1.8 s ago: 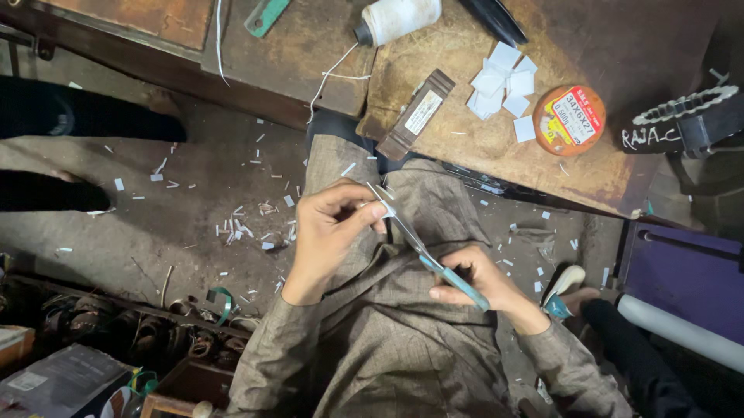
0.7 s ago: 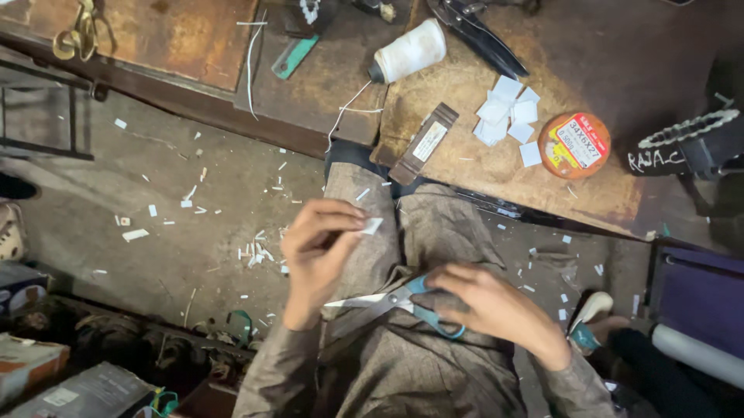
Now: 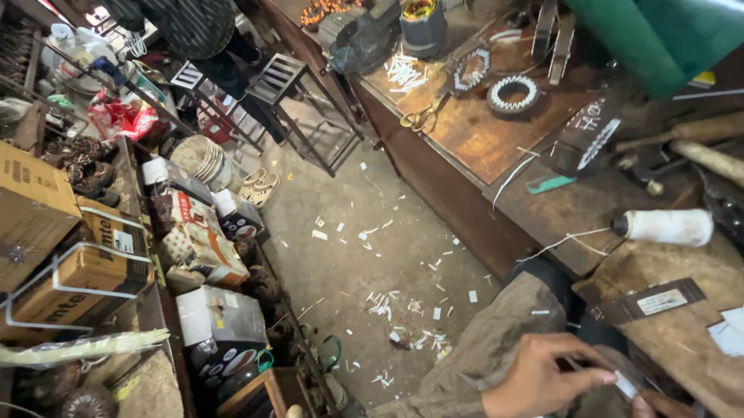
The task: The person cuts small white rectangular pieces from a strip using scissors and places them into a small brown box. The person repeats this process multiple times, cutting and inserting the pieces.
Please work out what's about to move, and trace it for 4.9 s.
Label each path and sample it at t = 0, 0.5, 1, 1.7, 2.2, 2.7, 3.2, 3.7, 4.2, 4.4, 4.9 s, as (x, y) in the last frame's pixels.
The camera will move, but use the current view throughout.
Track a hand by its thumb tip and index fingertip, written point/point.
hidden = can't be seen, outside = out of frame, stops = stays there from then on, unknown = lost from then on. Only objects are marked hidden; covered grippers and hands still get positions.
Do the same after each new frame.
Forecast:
brown box-shaped stator core: (645, 303) (645, 303) (645, 303) (643, 298) (642, 294) (638, 302) (643, 311) (627, 311) (623, 300) (627, 300) (641, 302)
small white paper piece: (624, 384) (623, 393) (629, 409) (697, 389) (620, 325) (615, 333) (623, 337) (614, 330) (603, 316) (608, 320) (609, 327)
left hand: (609, 381)/(602, 369) (611, 384)/(604, 379) (628, 391)/(619, 393) (698, 324)/(713, 295) (642, 273)/(641, 268) (640, 298)/(644, 290) (646, 311)/(651, 305) (631, 291)/(635, 286) (633, 280)/(635, 277) (639, 283)/(641, 280) (647, 291)/(657, 296)
right hand: (619, 350)/(621, 350) (616, 353)/(613, 364) (600, 370)/(631, 355) (699, 402)/(723, 405) (621, 338)/(632, 334) (615, 339)/(626, 335) (612, 341)/(628, 332) (609, 343)/(629, 339) (607, 333)/(618, 330) (610, 335)/(623, 333) (611, 334)/(626, 335)

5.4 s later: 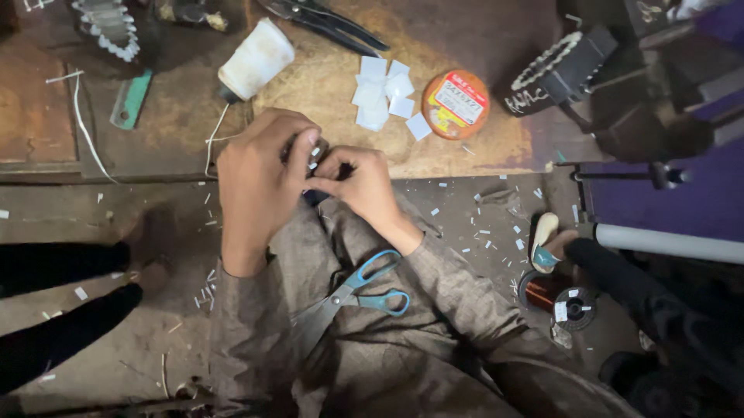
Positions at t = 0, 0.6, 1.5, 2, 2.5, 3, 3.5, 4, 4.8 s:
blue-handled scissors: (345, 295) (345, 295) (345, 295) (340, 294) (341, 260) (348, 259) (351, 259) (403, 215) (377, 230)
brown box-shaped stator core: (306, 154) (315, 135) (296, 156) stops
small white paper piece: hidden hidden (312, 229) (184, 240) (278, 221) (284, 218) (300, 223) (338, 242) (325, 241)
left hand: (310, 130)/(309, 130) (347, 132)/(326, 110) (318, 232)/(317, 232) (195, 245)/(201, 240) (278, 230)/(283, 231) (288, 228)/(293, 228) (303, 231)/(306, 232) (338, 248)/(336, 243) (328, 248)/(321, 236)
right hand: (302, 179)/(320, 172) (404, 110)/(412, 91) (383, 277)/(370, 252) (384, 295)/(363, 277) (352, 304)/(356, 286) (347, 295)/(363, 284) (352, 288)/(369, 287) (367, 260)/(376, 243) (374, 287)/(376, 273)

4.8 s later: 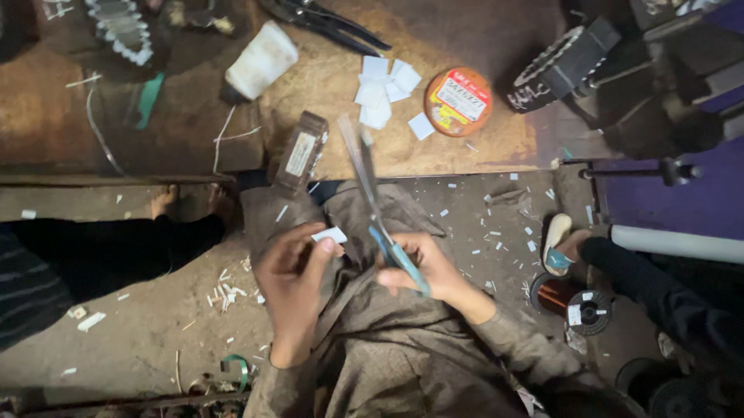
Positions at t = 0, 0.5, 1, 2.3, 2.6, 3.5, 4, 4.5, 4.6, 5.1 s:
blue-handled scissors: (380, 226) (384, 272) (384, 267) (382, 274) (386, 274) (350, 301) (352, 295) stops
small white paper piece: (329, 237) (322, 232) (320, 235) (322, 234) (322, 238) (285, 254) (357, 236) (360, 232) (361, 233) (365, 237)
left hand: (331, 244)/(324, 232) (321, 233)/(320, 225) (320, 236)/(319, 228) (321, 236)/(313, 226) (323, 238)/(321, 232) (275, 258)/(269, 250) (342, 243)/(338, 233) (348, 237)/(345, 230) (345, 237)/(345, 231) (359, 236)/(356, 232)
right hand: (378, 283)/(380, 269) (409, 322)/(393, 303) (401, 309)/(410, 300) (411, 323)/(395, 306) (408, 324)/(399, 304) (374, 301)/(367, 275) (374, 238)/(375, 232) (376, 233)/(380, 229) (376, 236)/(380, 232) (378, 246)/(374, 228)

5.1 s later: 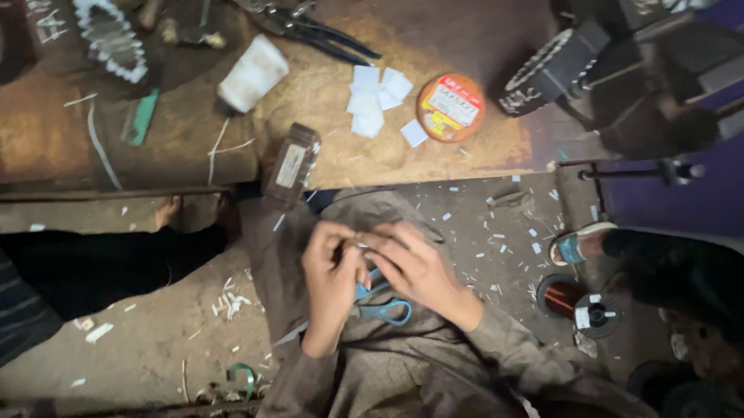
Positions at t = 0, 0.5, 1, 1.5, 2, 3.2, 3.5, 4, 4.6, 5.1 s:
brown box-shaped stator core: (292, 165) (297, 150) (314, 146) (294, 164) (316, 180) (321, 178) (325, 176) (314, 175) stops
small white paper piece: (362, 245) (396, 216) (382, 212) (330, 188) (336, 196) (338, 193) (338, 193) (338, 194) (334, 193) (324, 193)
left hand: (356, 244)/(354, 240) (340, 158)/(291, 132) (314, 136)/(293, 112) (285, 164)/(263, 147) (313, 200)/(287, 176) (328, 190)/(299, 169) (334, 189)/(304, 167) (315, 188)/(289, 166) (319, 187)/(293, 165) (309, 190)/(291, 163)
right hand: (375, 254)/(370, 236) (398, 227)/(405, 211) (381, 221)/(388, 206) (338, 194)/(343, 183) (347, 200)/(350, 192) (349, 206)/(357, 196) (349, 204)/(356, 198) (352, 204)/(356, 198) (348, 200)/(352, 194) (335, 197)/(352, 140)

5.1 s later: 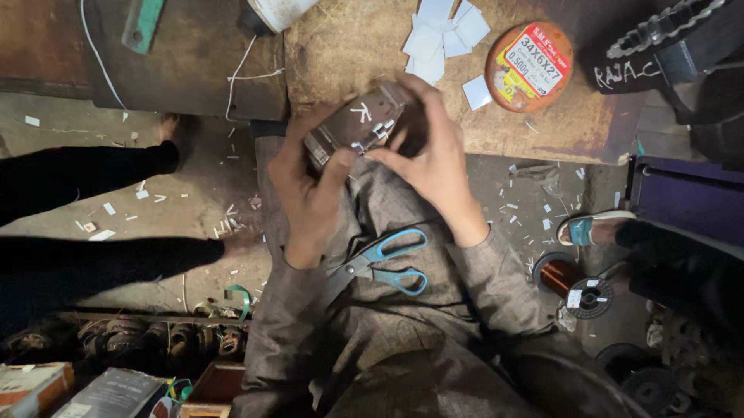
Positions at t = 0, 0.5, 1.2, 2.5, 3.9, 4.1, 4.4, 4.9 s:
blue-handled scissors: (362, 266) (362, 266) (362, 266) (362, 266) (414, 245) (409, 231) (407, 229) (407, 225)
brown box-shaped stator core: (355, 128) (362, 129) (362, 131) (308, 109) (304, 115) stops
small white paper piece: (477, 93) (477, 93) (477, 93) (477, 87) (326, 176) (359, 174) (358, 175) (367, 185)
left hand: (349, 148)/(330, 108) (361, 148)/(346, 106) (356, 152)/(344, 110) (273, 118)/(271, 96) (328, 182)/(332, 188) (360, 183)/(364, 187) (358, 184)/(359, 190) (372, 192)/(371, 199)
right hand: (371, 154)/(403, 90) (368, 151)/(399, 97) (368, 151)/(396, 99) (436, 147)/(470, 114) (427, 283)/(431, 266) (407, 274)/(416, 262) (405, 265)/(420, 258) (408, 259)/(420, 258)

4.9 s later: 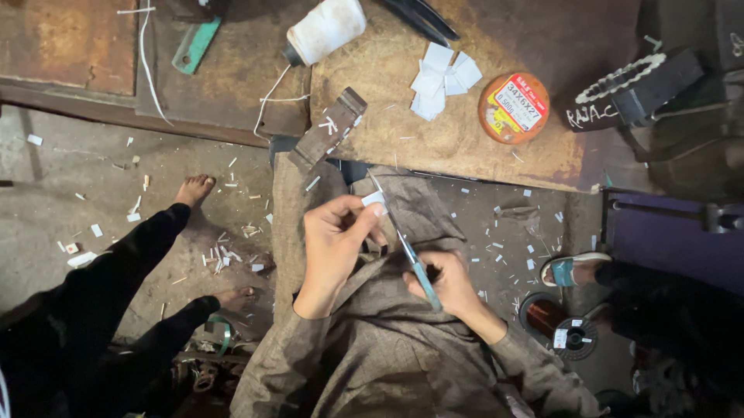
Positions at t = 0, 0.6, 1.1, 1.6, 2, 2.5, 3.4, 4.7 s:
blue-handled scissors: (406, 244) (449, 205) (447, 200) (433, 192) (408, 260) (408, 264) (407, 252) (402, 262)
small white paper piece: (373, 202) (398, 235) (409, 229) (396, 221) (359, 209) (357, 219) (347, 215) (347, 219)
left hand: (378, 208)/(377, 214) (394, 244)/(386, 235) (397, 236)/(393, 221) (384, 227)/(383, 215) (363, 211)/(358, 205) (363, 219)/(365, 214) (347, 221)/(339, 207) (348, 220)/(346, 210)
right hand: (405, 279)/(416, 278) (404, 243)/(417, 228) (410, 235)/(421, 224) (406, 243)/(417, 233) (439, 312)/(421, 305) (430, 318)/(428, 305) (424, 304)/(422, 298) (416, 307)/(424, 297)

